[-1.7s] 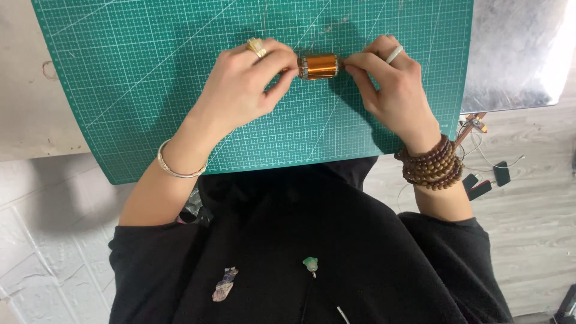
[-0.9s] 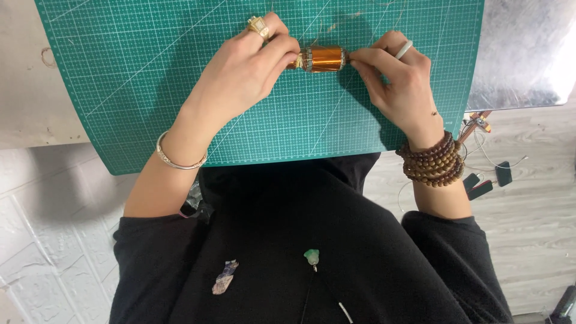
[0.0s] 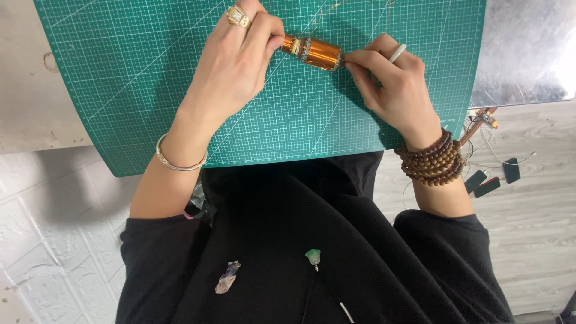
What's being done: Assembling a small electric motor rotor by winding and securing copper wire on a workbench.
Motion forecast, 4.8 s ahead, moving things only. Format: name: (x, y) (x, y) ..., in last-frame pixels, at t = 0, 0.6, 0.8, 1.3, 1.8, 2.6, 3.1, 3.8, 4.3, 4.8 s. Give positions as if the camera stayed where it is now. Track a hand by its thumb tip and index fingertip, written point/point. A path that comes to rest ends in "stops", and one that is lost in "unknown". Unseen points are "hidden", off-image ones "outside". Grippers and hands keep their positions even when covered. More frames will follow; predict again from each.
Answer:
thin copper wire strand: (317, 18) (310, 22) (298, 18) (266, 9) (254, 13) outside outside (258, 1) (252, 5) (252, 0)
left hand: (276, 31)/(274, 39) (285, 35)/(285, 36) (288, 42)/(291, 42) (295, 52)/(298, 56) (299, 58)/(304, 59) (300, 68)/(299, 66) (306, 64)/(309, 62) (313, 73)/(311, 70) (308, 77)/(305, 78) (302, 83)/(305, 87)
right hand: (350, 61)/(347, 57) (350, 56)/(348, 51) (352, 51)/(350, 49) (319, 63)/(319, 58) (304, 79)/(307, 69) (312, 69)/(315, 70) (309, 76)/(309, 75) (333, 68)/(324, 66) (315, 81)/(313, 75) (313, 86)/(311, 85)

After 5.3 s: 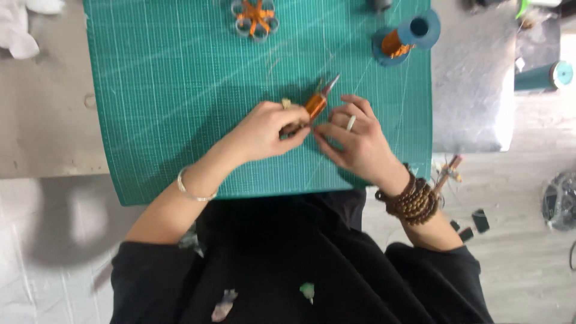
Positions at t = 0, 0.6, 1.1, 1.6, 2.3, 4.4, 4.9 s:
copper-wound motor rotor: (316, 104) (314, 103) (314, 104) (314, 100) (316, 104) (304, 107) (300, 110)
thin copper wire strand: (272, 67) (271, 65) (271, 66) (263, 67) (283, 85) hidden hidden
left hand: (305, 130)/(308, 131) (307, 126)/(313, 129) (308, 129)/(315, 130) (311, 122)/(321, 127) (309, 143)/(311, 142) (297, 124)/(293, 103) (295, 109)/(296, 109)
right hand: (317, 131)/(318, 132) (314, 130)/(313, 132) (319, 133)/(316, 134) (385, 134)/(382, 134) (338, 104)/(327, 89) unknown

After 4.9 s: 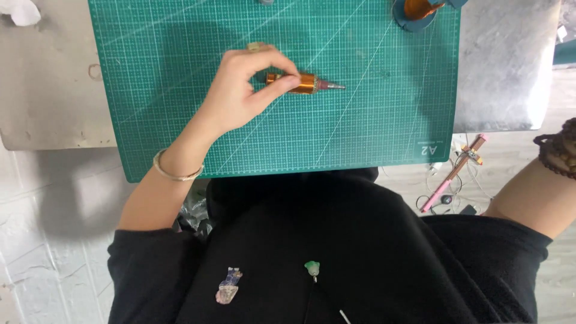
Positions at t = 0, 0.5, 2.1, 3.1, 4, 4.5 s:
copper-wound motor rotor: (303, 84) (297, 83) (290, 86) (296, 88) (293, 81) (295, 83)
thin copper wire strand: hidden (200, 62) hidden (350, 92) (221, 90) (172, 96)
left hand: (297, 82)/(298, 82) outside outside (287, 85)/(284, 84) (188, 83)/(203, 81) (1, 89)/(16, 89)

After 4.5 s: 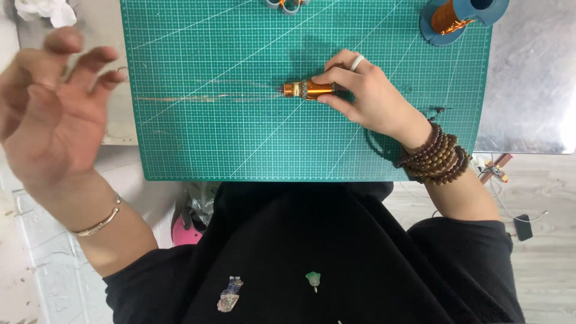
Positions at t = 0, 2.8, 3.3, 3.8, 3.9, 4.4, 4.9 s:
copper-wound motor rotor: (320, 89) (312, 81) (337, 81) stops
thin copper wire strand: (198, 97) hidden hidden hidden (318, 34) (300, 43) (300, 46)
right hand: (321, 100)/(314, 79) (322, 91)/(321, 67) (353, 93)/(352, 74) (355, 89)/(353, 75) stops

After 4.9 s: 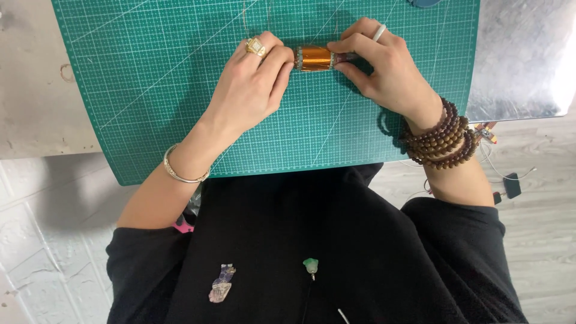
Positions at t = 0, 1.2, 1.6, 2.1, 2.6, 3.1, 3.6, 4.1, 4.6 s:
copper-wound motor rotor: (315, 59) (316, 58) (316, 56) (314, 58) (314, 56) (314, 62) (312, 67) (312, 77) (313, 79)
thin copper wire strand: (268, 18) (270, 12) (271, 11) (268, 8) (268, 5) (227, 30) (199, 48) (208, 75) (226, 114)
left hand: (290, 60)/(290, 61) (292, 58)/(300, 58) (287, 56)/(295, 55) (298, 60)/(289, 60) (294, 59)/(285, 62) (242, 53)/(238, 50) (71, 20)/(64, 18) (59, 43)/(69, 18) (98, 95)/(116, 81)
right hand: (336, 63)/(332, 46) (336, 62)/(331, 46) (336, 63)/(332, 48) (336, 62)/(331, 50) (335, 64)/(330, 48) (334, 69)/(332, 61) (335, 81)/(325, 61) (329, 88)/(327, 81) (327, 92)/(328, 77)

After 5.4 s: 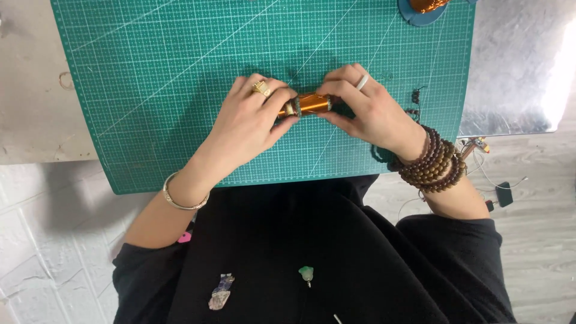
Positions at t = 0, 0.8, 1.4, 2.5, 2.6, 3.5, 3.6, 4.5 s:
copper-wound motor rotor: (313, 103) (313, 101) (311, 91) (314, 87) (313, 86) (310, 75) stops
thin copper wire strand: hidden (144, 169) (144, 169) (144, 169) hidden hidden hidden (58, 123)
left hand: (292, 115)/(292, 97) (298, 113)/(293, 88) (299, 106)/(292, 88) (303, 92)/(302, 89) (300, 88)/(300, 87) (297, 72)/(293, 76) (294, 66)/(293, 68) (307, 72)/(294, 64)
right hand: (319, 114)/(319, 93) (319, 114)/(324, 91) (324, 99)/(319, 99) (326, 92)/(320, 68) (325, 93)/(319, 69) (327, 84)/(322, 60) stops

